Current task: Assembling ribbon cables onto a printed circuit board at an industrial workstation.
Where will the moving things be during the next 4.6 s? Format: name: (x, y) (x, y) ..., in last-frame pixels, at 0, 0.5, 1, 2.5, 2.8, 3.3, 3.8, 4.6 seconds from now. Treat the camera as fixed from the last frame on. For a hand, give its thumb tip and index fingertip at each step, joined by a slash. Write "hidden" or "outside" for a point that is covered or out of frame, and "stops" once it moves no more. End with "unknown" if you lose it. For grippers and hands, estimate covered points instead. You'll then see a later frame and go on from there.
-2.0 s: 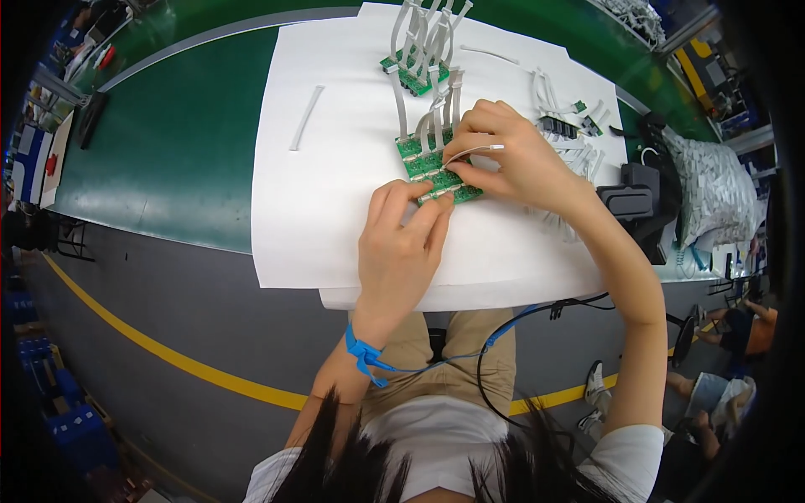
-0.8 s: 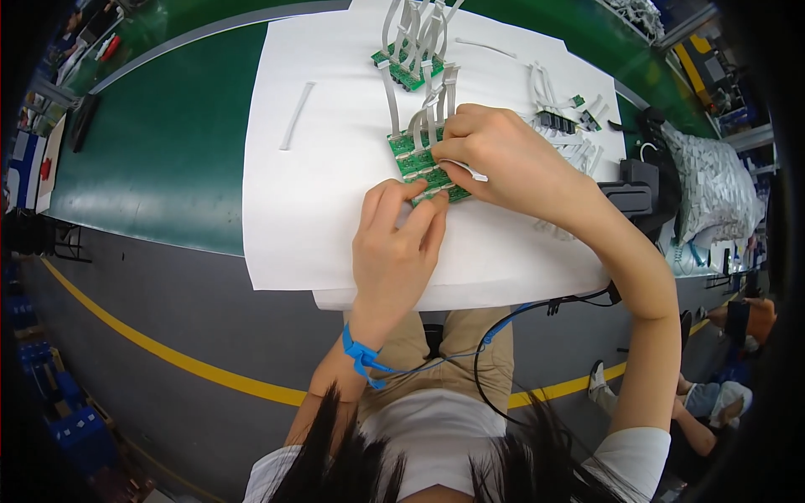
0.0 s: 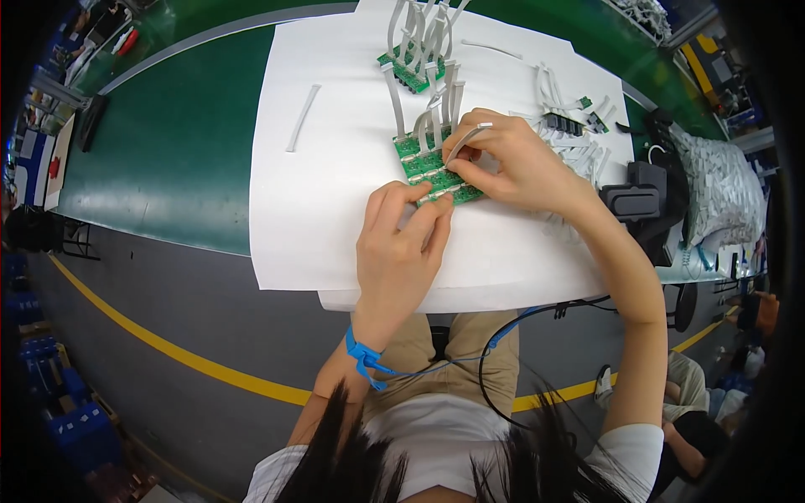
white flat ribbon cable: (465, 140) (479, 146) (468, 150) (489, 145) (474, 142) (458, 150) (468, 146) (463, 156)

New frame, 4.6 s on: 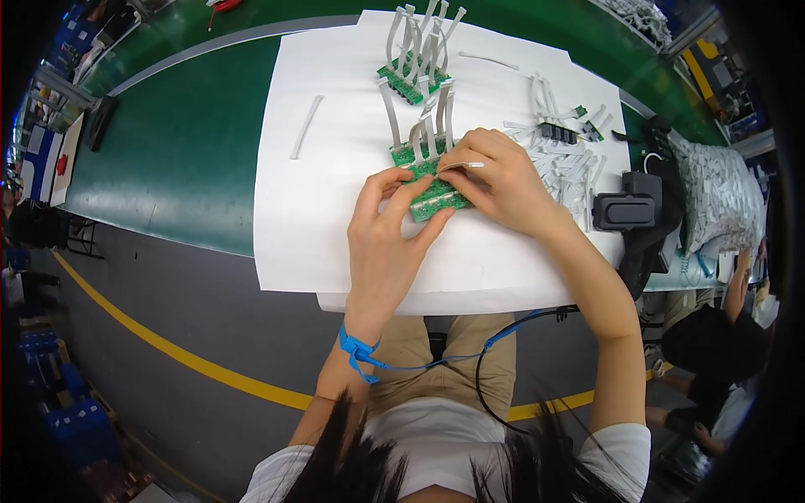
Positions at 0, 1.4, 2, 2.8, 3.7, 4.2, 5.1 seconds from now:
white flat ribbon cable: (459, 165) (468, 183) (456, 181) (463, 155) (457, 175) (448, 146) (461, 154)
left hand: (445, 211)/(427, 180) (446, 210)/(425, 182) (446, 209)/(425, 181) (447, 207)/(425, 176) (447, 208)/(426, 177) (445, 204)/(425, 174) (419, 190)/(410, 187)
right hand: (447, 178)/(450, 167) (453, 180)/(449, 169) (457, 186)/(442, 167) (449, 170)/(453, 161) (450, 177)/(447, 167) (446, 168)/(443, 162) (440, 180)/(432, 168)

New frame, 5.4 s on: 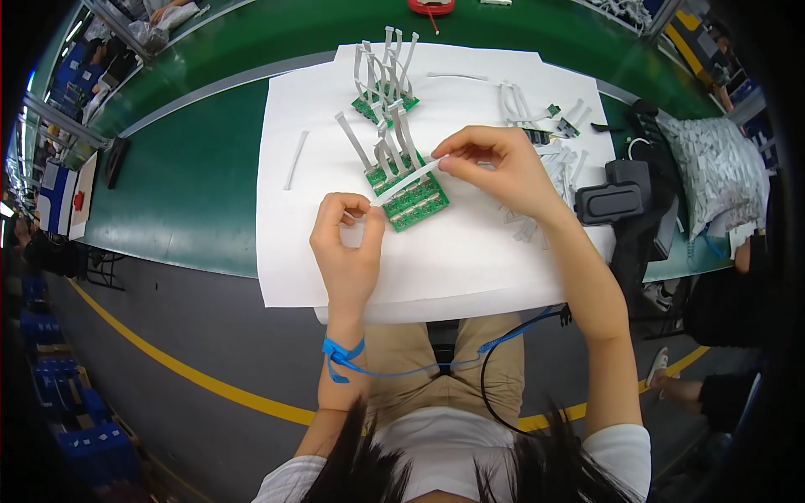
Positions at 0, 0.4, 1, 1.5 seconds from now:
white flat ribbon cable: (407, 181) (404, 160) (423, 165) (430, 154)
left hand: (375, 208)/(368, 210) (384, 197)/(370, 187) (415, 222)/(399, 193) (416, 222)/(400, 193)
right hand: (445, 169)/(437, 157) (441, 185)/(433, 172) (426, 183)/(428, 175) (425, 184)/(428, 175)

